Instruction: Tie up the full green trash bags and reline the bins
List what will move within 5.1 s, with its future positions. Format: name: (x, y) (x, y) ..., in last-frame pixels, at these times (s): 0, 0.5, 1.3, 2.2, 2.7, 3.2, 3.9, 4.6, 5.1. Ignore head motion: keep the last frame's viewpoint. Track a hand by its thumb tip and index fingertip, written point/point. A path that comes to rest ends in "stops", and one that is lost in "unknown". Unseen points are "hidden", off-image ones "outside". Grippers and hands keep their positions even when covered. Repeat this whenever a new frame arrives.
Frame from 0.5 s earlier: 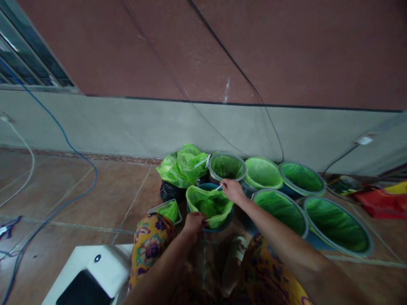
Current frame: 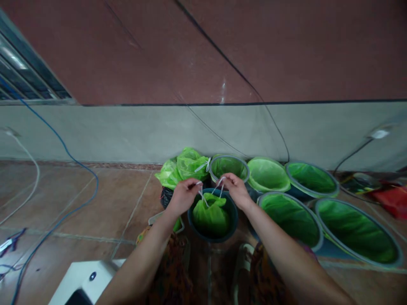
left hand: (202, 186)/(203, 190) (212, 172)/(211, 170) (210, 188)/(211, 191) (221, 202)/(223, 205) (216, 193)/(219, 200) (214, 197)/(217, 199) (216, 191)/(219, 193) (213, 190)/(219, 191) (213, 192)/(213, 196)
right hand: (221, 177)/(221, 180) (205, 191)/(207, 195) (223, 178)/(222, 178) (219, 197)/(216, 196) (229, 182)/(226, 174) (220, 199)/(220, 203) (216, 194)/(210, 191) (218, 185)/(214, 185) (219, 191)/(218, 191)

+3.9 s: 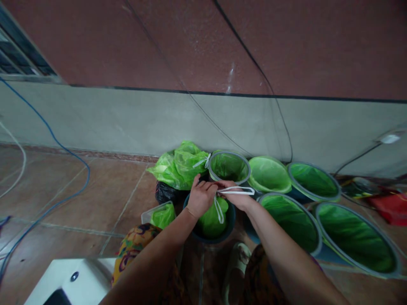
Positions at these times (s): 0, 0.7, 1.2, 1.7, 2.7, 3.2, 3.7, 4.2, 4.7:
left hand: (215, 191)/(219, 193) (212, 189)/(219, 190) (211, 191)/(211, 194) (208, 194)/(205, 200) (219, 193)/(218, 198) (214, 195)/(212, 194) (213, 198)/(218, 196) (212, 192)/(214, 192) (215, 191)/(212, 193)
right hand: (215, 193)/(209, 190) (218, 183)/(214, 184) (218, 190)/(217, 189) (223, 194)/(223, 197) (216, 192)/(210, 193) (216, 198)/(215, 202) (217, 194)/(213, 197) (213, 193)/(213, 195) (214, 192)/(214, 195)

